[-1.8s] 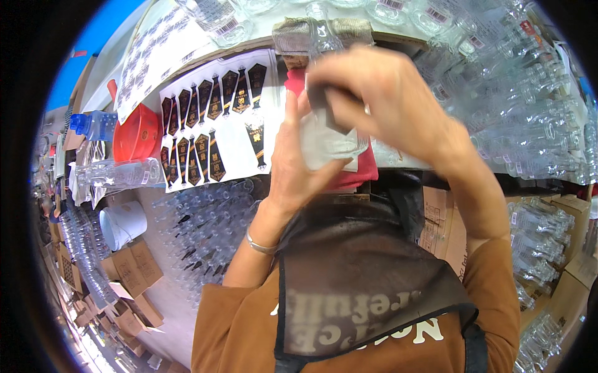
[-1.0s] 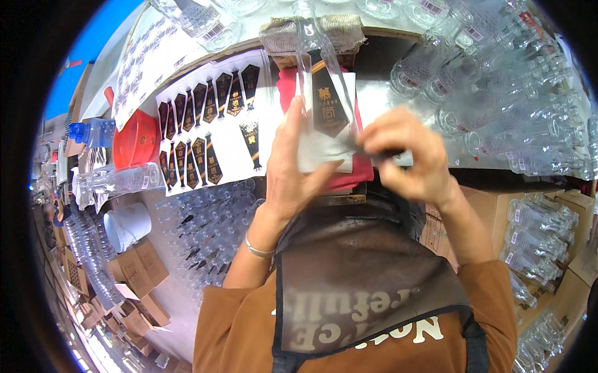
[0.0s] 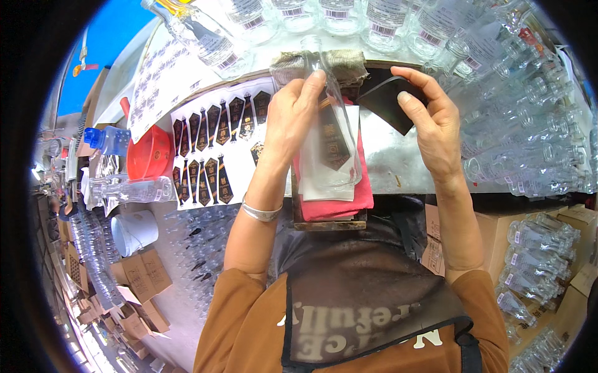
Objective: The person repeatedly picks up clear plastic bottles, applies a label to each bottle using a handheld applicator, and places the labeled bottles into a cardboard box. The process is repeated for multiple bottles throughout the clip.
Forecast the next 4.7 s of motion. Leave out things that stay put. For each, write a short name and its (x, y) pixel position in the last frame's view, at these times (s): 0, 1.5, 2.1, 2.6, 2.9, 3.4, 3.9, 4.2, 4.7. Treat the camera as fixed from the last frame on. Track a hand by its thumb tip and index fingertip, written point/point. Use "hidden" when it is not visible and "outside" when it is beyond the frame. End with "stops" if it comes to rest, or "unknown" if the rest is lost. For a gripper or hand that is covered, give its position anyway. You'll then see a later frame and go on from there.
clear bottle: (329, 131) (332, 133) (331, 128) (324, 119) (326, 125) stops
black flat scraper card: (391, 103) (340, 104) (416, 138) (387, 199) (385, 209) (408, 203) (408, 200) (397, 203) (377, 207)
clear barcode label: hidden hidden hidden hidden hidden (156, 98) (160, 99) (178, 104) (330, 135)
left hand: (319, 74)/(320, 97) (281, 135)/(287, 118) (332, 162)/(295, 109) (337, 176)/(290, 121) (332, 180)/(307, 133) (181, 118)/(155, 114) (179, 108)/(161, 96) (181, 111)/(182, 103) (332, 182)/(334, 146)
right hand: (401, 94)/(392, 70) (354, 111)/(339, 98) (410, 104)/(391, 104) (363, 150)/(347, 145) (362, 170)/(362, 143) (396, 162)/(395, 144) (400, 160)/(399, 145) (388, 173)/(389, 147) (357, 179)/(358, 139)

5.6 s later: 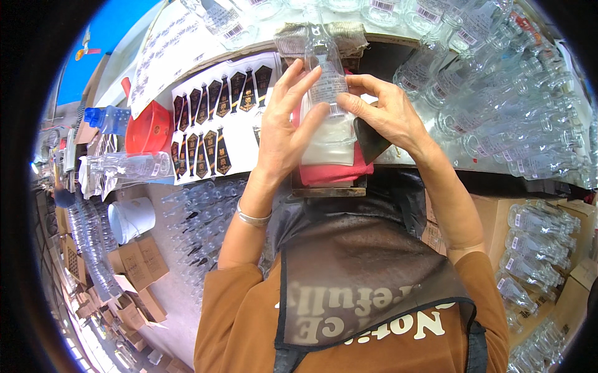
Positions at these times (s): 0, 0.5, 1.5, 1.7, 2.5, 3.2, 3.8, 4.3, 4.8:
black flat scraper card: (371, 142) (373, 138) (377, 129) (372, 83) (356, 108) (339, 135) (358, 41) (303, 52) (332, 148)
left hand: (326, 106)/(320, 70) (325, 107)/(316, 69) (329, 111)/(321, 71) (329, 110)/(319, 69) (341, 147)/(275, 90) (325, 149)/(271, 96) (334, 151)/(275, 96) (342, 150)/(269, 98) (328, 156)/(272, 100)
right hand: (338, 99)/(346, 80) (340, 98)/(346, 79) (355, 85)/(352, 82) (372, 72)/(363, 56) (318, 117)/(309, 107) (348, 119)/(339, 104) (347, 66)/(340, 48) (318, 81)/(319, 72) (333, 128)/(332, 116)

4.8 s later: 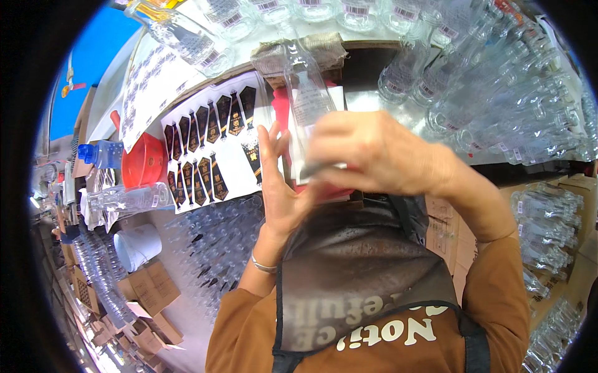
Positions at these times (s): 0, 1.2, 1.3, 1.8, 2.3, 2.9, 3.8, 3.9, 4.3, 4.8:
clear bottle: (312, 103) (437, 109) (439, 110) (444, 107) stops
clear bottle: hidden hidden hidden hidden (567, 246) (555, 252) (326, 112) (309, 111) (304, 109) (315, 107)
black flat scraper card: (322, 168) (461, 128) (453, 121) (550, 232) (566, 271) (559, 267) (413, 103) (380, 145) (362, 192) (382, 179)
clear barcode label: (313, 104) (419, 113) (426, 117) (449, 130) (468, 142) (468, 142) hidden hidden hidden hidden
left hand: (322, 171)/(258, 123) (362, 150)/(316, 81) (368, 149)/(326, 83) (375, 136)/(358, 82) (403, 146)/(403, 98) (412, 156)/(412, 112) (328, 136)/(318, 89) (303, 116)/(300, 92) (296, 138)/(280, 106) (320, 148)/(294, 111)
right hand: (321, 146)/(318, 136) (436, 48)/(436, 37) (434, 53)/(442, 47) (491, 116)/(518, 87) (580, 251)/(582, 253) (568, 253)/(569, 253) (368, 34)/(360, 16) (341, 91)/(342, 58) (329, 149)/(329, 118) (350, 141)/(341, 113)

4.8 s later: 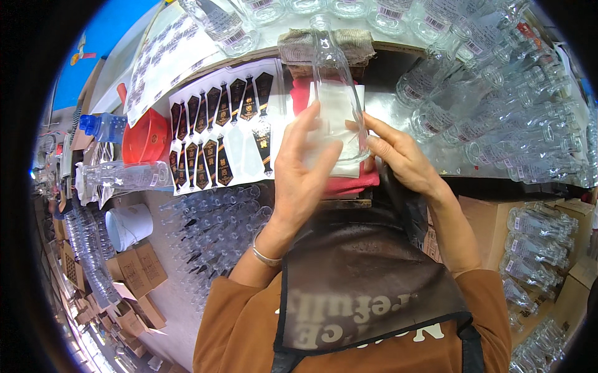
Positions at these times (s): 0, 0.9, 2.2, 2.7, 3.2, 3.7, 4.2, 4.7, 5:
black flat scraper card: (391, 182) (417, 190) hidden hidden (393, 159) (389, 146) (377, 163) (387, 175) (384, 174)
black and gold tie-shaped label: (263, 146) (263, 146) (269, 172) (262, 149) (345, 140) (340, 120) (338, 118) (336, 109) (336, 108)
left hand: (334, 145)/(312, 104) (267, 179)/(267, 168) (269, 207)/(269, 201) (198, 171)/(252, 137) (321, 129)/(294, 89) (336, 114)/(320, 66) (335, 101)/(328, 57) (325, 124)/(310, 92) (331, 126)/(312, 90)
right hand: (365, 141)/(357, 112) (411, 145)/(399, 133) (274, 151)/(275, 143) (273, 148)/(277, 123) (357, 111)/(356, 109) (358, 91)/(360, 79) (346, 114)/(352, 87) (356, 120)/(353, 103) (352, 123)/(351, 103)

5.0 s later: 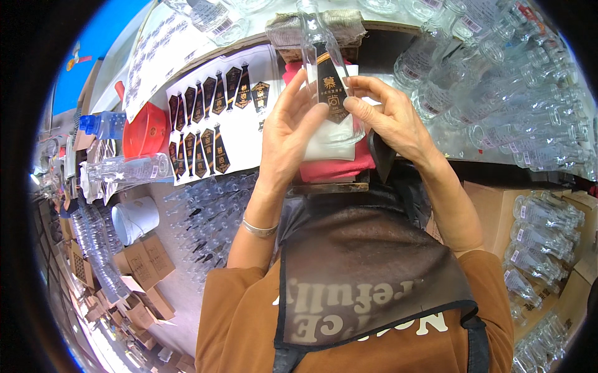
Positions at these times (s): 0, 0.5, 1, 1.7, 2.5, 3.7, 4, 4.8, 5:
black flat scraper card: (382, 157) (382, 157) (385, 150) (382, 93) (317, 27) (373, 137) (373, 101) (366, 26) (380, 56)
black and gold tie-shaped label: (331, 90) (330, 92) (330, 90) (333, 96) (336, 95) (330, 91) (335, 78) (335, 98) (331, 98)
left hand: (325, 108)/(305, 72) (325, 108)/(304, 73) (324, 108)/(302, 73) (327, 81)/(317, 40) (322, 78)/(278, 40) (337, 149)/(296, 82) (344, 143)/(297, 79) (313, 69)/(306, 63) (315, 36)/(325, 56)
right hand: (346, 104)/(347, 84) (346, 105)/(345, 84) (356, 94)/(346, 86) (390, 82)/(380, 66) (323, 27)/(303, 12) (376, 137)/(363, 120) (349, 132)/(327, 116) (381, 16)/outside (395, 36)/(374, 28)

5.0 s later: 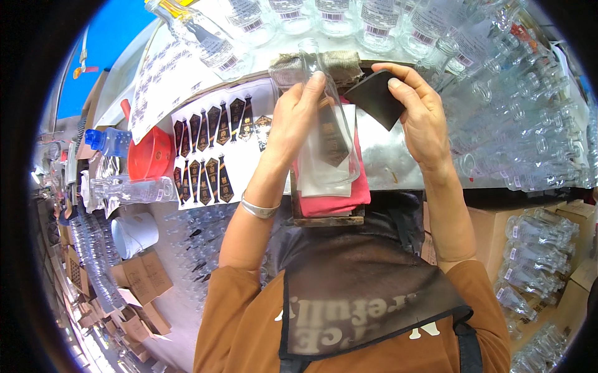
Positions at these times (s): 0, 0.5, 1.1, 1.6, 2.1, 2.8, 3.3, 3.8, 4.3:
black flat scraper card: (377, 98) (369, 152) (377, 141) (349, 72) (347, 105) (342, 155) (338, 216) (387, 214) hidden
black and gold tie-shaped label: (331, 135) (331, 135) (332, 134) (332, 135) (331, 132) (329, 129) (331, 130) (321, 121) (333, 124)
left hand: (317, 75)/(325, 92) (308, 81)/(329, 88) (307, 71)/(330, 82) (269, 90)/(298, 96) (265, 112)/(286, 107) (320, 173)/(292, 121) (341, 178)/(287, 125) (337, 178)/(300, 125) (192, 75)/(166, 70)
right hand: (391, 78)/(372, 69) (352, 105)/(328, 80) (362, 86)/(349, 77) (355, 75)/(339, 54) (327, 143)/(302, 136) (369, 161)/(355, 149) (357, 199)/(337, 187) (362, 164)/(358, 142) (387, 164)/(388, 144)

